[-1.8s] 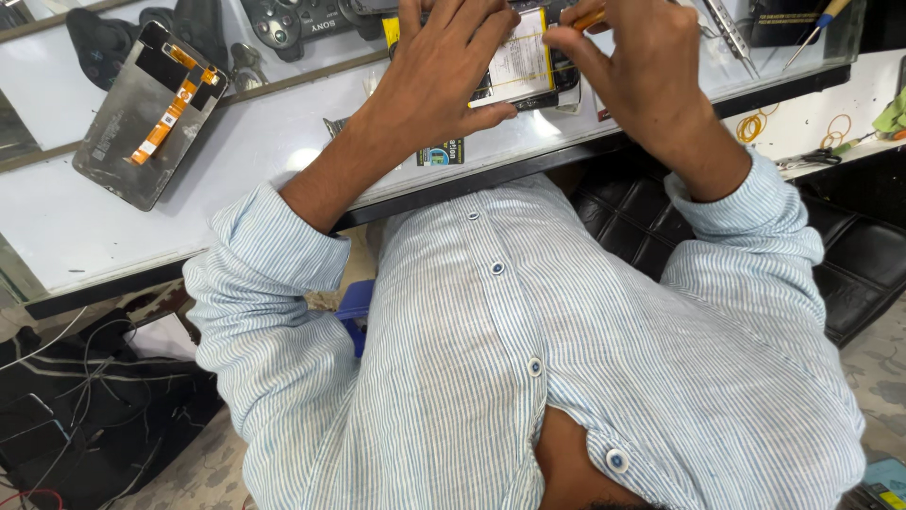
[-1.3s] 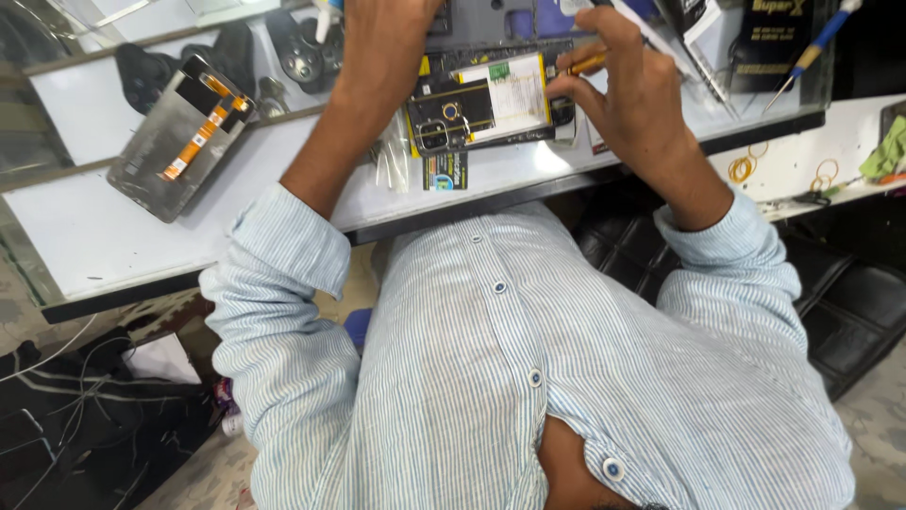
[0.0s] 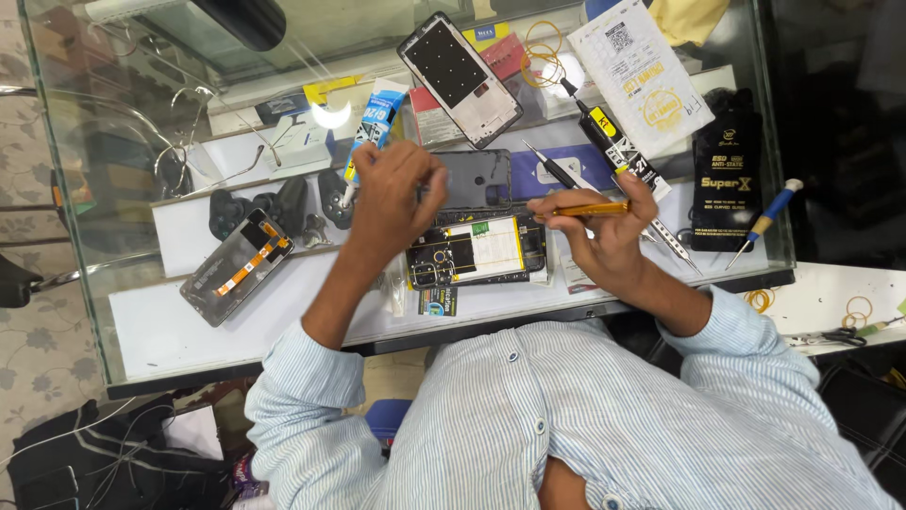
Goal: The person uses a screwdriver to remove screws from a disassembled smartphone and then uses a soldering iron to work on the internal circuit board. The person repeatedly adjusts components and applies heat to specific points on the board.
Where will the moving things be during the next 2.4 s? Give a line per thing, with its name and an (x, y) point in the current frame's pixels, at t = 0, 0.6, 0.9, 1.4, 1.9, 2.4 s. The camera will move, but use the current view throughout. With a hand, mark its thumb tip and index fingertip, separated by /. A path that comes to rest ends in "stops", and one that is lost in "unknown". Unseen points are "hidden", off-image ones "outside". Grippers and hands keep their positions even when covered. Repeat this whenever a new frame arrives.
gold precision screwdriver: (589, 210) (605, 240) (600, 240) (610, 243) (604, 247) (602, 222)
left hand: (444, 177)/(438, 176) (517, 226)/(518, 217) (509, 223)/(517, 219) (513, 225)/(522, 217) (508, 219)/(521, 212) (538, 240)/(536, 231)
right hand: (556, 214)/(603, 175) (569, 229)/(638, 215) (565, 229)/(629, 225) (573, 233)/(643, 231) (570, 235)/(630, 240) (575, 224)/(622, 201)

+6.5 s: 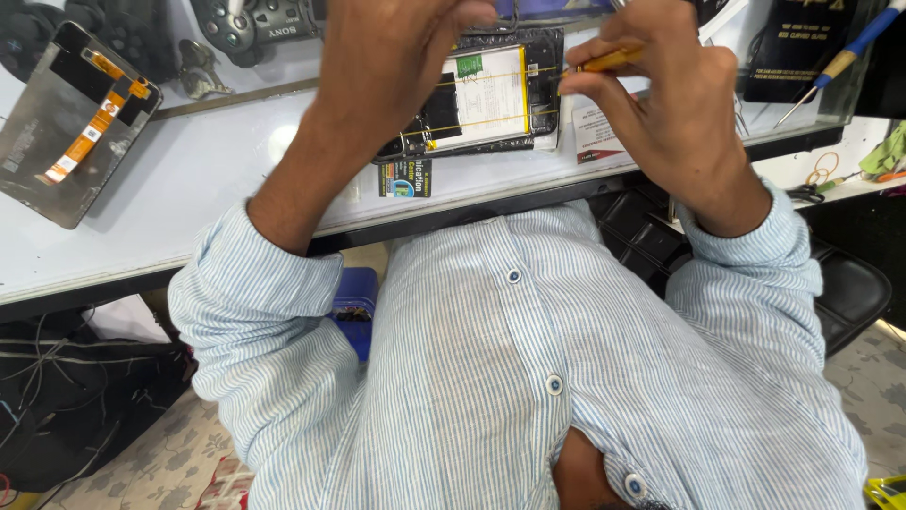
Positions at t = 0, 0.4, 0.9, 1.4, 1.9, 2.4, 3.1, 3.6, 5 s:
gold precision screwdriver: (609, 61) (655, 108) (647, 106) (642, 101) (632, 91) (591, 82) hidden hidden (602, 73)
right hand: (577, 80)/(630, 30) (700, 133)/(696, 92) (720, 147)/(684, 83) (605, 103)/(676, 71) (598, 89)/(644, 63) (584, 71)/(603, 50) (587, 80)/(587, 80) (557, 105)/(579, 70) (561, 88)/(605, 43)

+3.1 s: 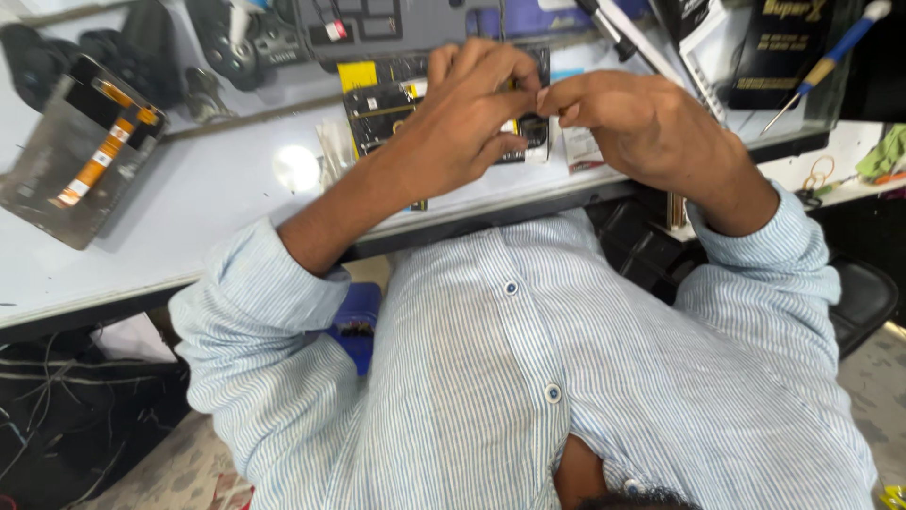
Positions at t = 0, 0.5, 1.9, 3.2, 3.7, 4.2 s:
gold precision screwdriver: hidden hidden (592, 98) (645, 54) (640, 58) (653, 64)
left hand: (526, 158)/(536, 115) (527, 161)/(546, 103) (389, 1)/(388, 5) unknown
right hand: (579, 105)/(578, 104) (552, 128)/(571, 96) (556, 113)/(593, 71) (601, 59)/(674, 10) (591, 68)/(664, 19) (606, 62)/(693, 38)

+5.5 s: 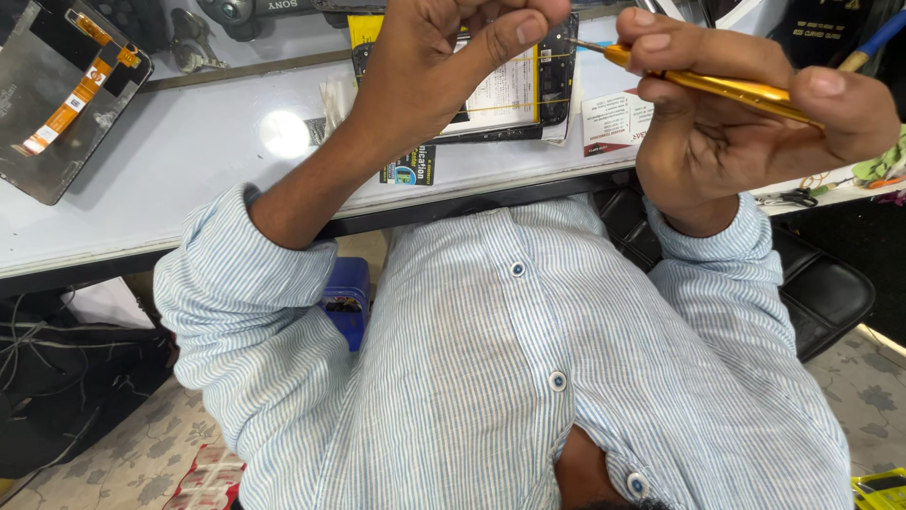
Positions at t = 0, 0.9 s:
gold precision screwdriver: (711, 84) (681, 91)
left hand: (535, 29)/(550, 12) (547, 50)/(563, 35)
right hand: (656, 53)/(798, 80) (700, 132)/(758, 74)

